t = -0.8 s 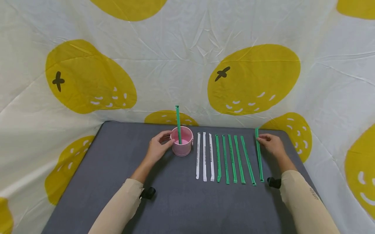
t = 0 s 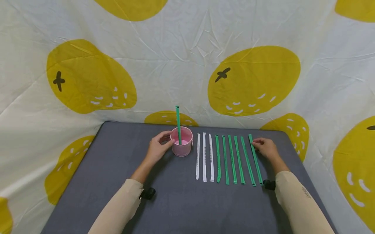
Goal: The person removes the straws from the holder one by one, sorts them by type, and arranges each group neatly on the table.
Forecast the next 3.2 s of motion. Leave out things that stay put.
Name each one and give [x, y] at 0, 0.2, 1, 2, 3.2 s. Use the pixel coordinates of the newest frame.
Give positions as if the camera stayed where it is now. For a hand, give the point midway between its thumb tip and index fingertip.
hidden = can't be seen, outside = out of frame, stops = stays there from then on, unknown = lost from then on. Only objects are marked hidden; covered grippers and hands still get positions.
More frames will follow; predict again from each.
right hand: [257, 143] [257, 143] [256, 145] [258, 141] [217, 124]

